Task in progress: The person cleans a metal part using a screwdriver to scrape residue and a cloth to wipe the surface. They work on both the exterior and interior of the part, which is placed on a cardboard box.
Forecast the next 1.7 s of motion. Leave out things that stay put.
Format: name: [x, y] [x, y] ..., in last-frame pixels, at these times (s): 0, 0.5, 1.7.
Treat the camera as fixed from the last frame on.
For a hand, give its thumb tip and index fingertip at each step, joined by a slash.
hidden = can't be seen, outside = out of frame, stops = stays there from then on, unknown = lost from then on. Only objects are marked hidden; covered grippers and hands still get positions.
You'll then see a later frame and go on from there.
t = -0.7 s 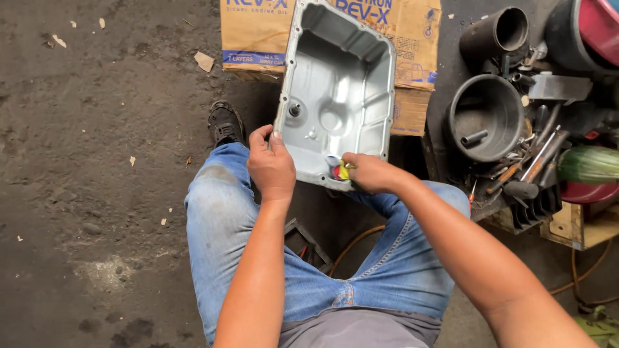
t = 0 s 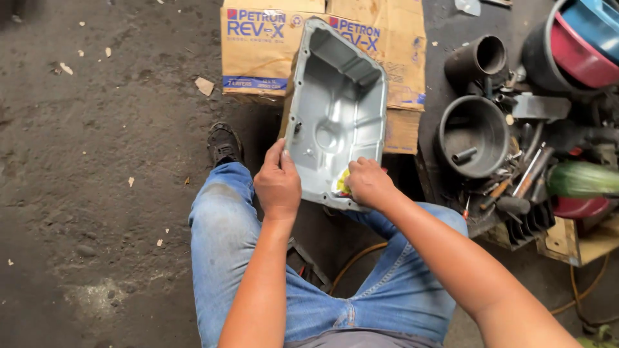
yellow, red and white cloth: [344, 183] [355, 104] [345, 117]
right hand: [349, 179]/[353, 183] [350, 120]/[353, 120] [348, 115]/[351, 111]

